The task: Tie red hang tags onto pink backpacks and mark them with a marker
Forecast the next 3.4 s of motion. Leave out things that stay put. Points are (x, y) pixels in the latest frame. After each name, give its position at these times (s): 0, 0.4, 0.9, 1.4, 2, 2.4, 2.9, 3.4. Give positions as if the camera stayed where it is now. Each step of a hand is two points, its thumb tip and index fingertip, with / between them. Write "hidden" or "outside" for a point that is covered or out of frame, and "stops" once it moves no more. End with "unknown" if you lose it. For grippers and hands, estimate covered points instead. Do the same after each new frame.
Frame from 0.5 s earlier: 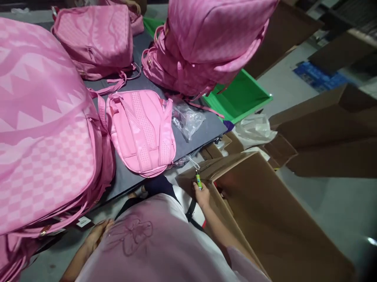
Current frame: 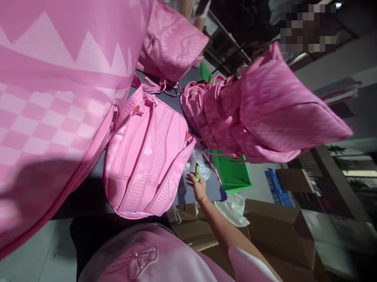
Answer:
small pink backpack: (147, 157) (147, 157) (157, 171) (144, 203) (151, 206) (154, 208) (177, 219) (161, 202)
green marker: (197, 171) (192, 179) (184, 193) (182, 216) (185, 212) (192, 217) (202, 254) (209, 208)
right hand: (192, 174)/(191, 174) (185, 182)/(183, 173) (185, 199)/(184, 191) (181, 220)/(182, 206) (182, 216)/(181, 205) (188, 218)/(190, 207) (193, 251)/(196, 240) (201, 204)/(198, 202)

